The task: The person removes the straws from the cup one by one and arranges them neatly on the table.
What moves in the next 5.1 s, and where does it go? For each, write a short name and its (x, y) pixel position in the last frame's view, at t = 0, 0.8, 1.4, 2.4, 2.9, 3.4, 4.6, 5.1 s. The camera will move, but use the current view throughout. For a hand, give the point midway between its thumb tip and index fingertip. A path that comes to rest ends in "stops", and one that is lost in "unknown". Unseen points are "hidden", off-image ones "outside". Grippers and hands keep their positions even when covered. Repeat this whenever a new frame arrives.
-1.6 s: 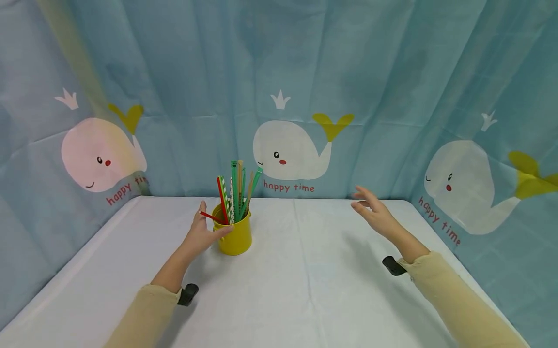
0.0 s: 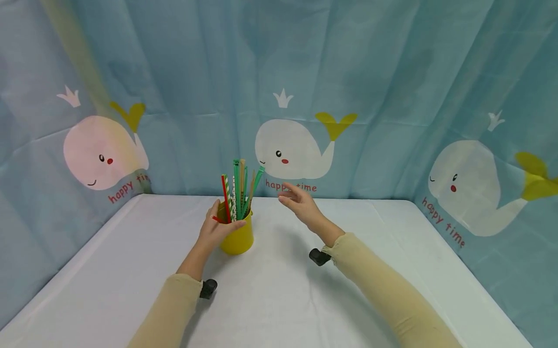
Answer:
green wrapped straw: (250, 198) (250, 198) (252, 195) (280, 163) (297, 174) (287, 196) (279, 227) (278, 230)
right hand: (275, 191) (250, 188) (252, 183) (288, 146) (299, 151) (284, 178) (271, 212) (271, 219)

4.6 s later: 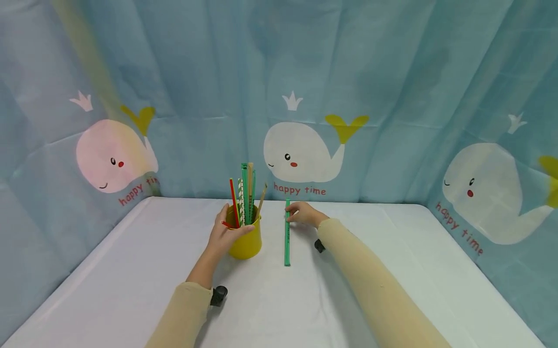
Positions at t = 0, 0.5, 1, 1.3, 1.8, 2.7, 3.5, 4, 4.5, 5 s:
tan paper-wrapped straw: (259, 211) (259, 211) (259, 211) (259, 211) (259, 211) (259, 211) (259, 211) (259, 209) (271, 193) (291, 180)
right hand: (280, 216) (280, 223) (278, 233) (278, 232) (279, 229) (280, 220) (251, 207) (250, 204) (265, 185) (291, 162)

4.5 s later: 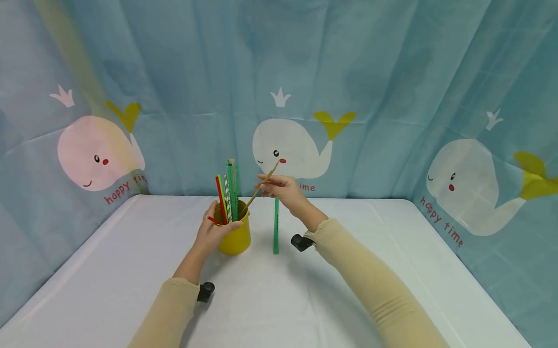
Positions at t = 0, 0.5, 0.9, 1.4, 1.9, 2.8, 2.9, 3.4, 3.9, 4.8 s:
tan paper-wrapped straw: (259, 189) (279, 176) (290, 183) (295, 203) (292, 216) (291, 228) stops
right hand: (253, 181) (279, 158) (287, 167) (287, 189) (283, 202) (284, 214) (285, 215) (283, 227) (283, 224) (284, 220)

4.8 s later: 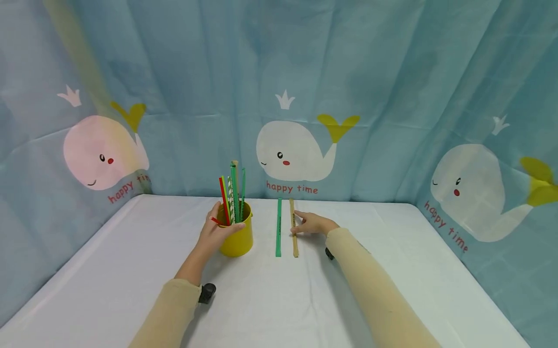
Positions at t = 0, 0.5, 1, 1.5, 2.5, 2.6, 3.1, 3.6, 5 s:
green wrapped straw: (243, 199) (243, 199) (243, 199) (243, 199) (245, 199) (247, 198) (256, 192) (276, 182) (311, 221)
right hand: (287, 222) (284, 214) (259, 197) (240, 192) (239, 189) (241, 189) (250, 180) (280, 163) (304, 206)

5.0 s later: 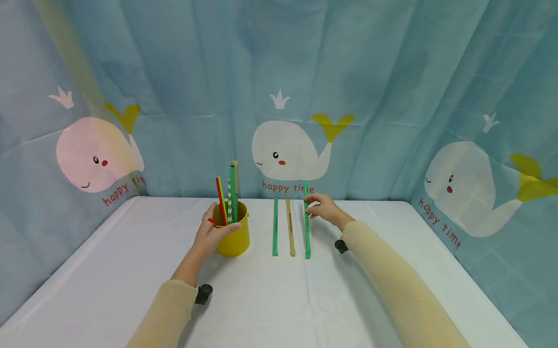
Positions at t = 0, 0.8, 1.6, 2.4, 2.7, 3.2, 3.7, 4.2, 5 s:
green wrapped straw: (307, 219) (305, 230) (304, 231) (304, 225) stops
right hand: (300, 205) (296, 218) (298, 226) (297, 222) (296, 221) (297, 219) (290, 204) (260, 193) (227, 194)

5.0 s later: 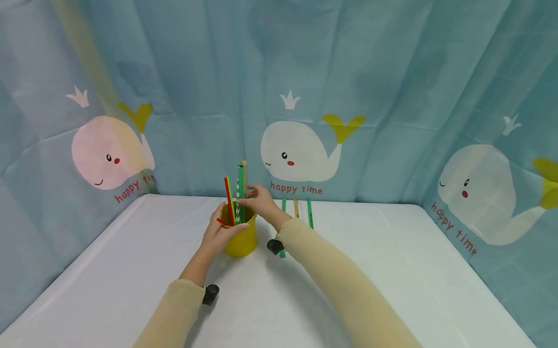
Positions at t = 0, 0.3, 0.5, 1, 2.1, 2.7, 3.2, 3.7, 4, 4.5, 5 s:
green wrapped straw with dark tip: (242, 196) (244, 197) (247, 195) (250, 195) (275, 180) (310, 177) (320, 193) (331, 201) (330, 211) (324, 219) (322, 229)
right hand: (235, 194) (236, 194) (237, 194) (240, 197) (266, 174) (300, 168) (313, 185) (323, 191) (321, 201) (316, 210) (315, 218)

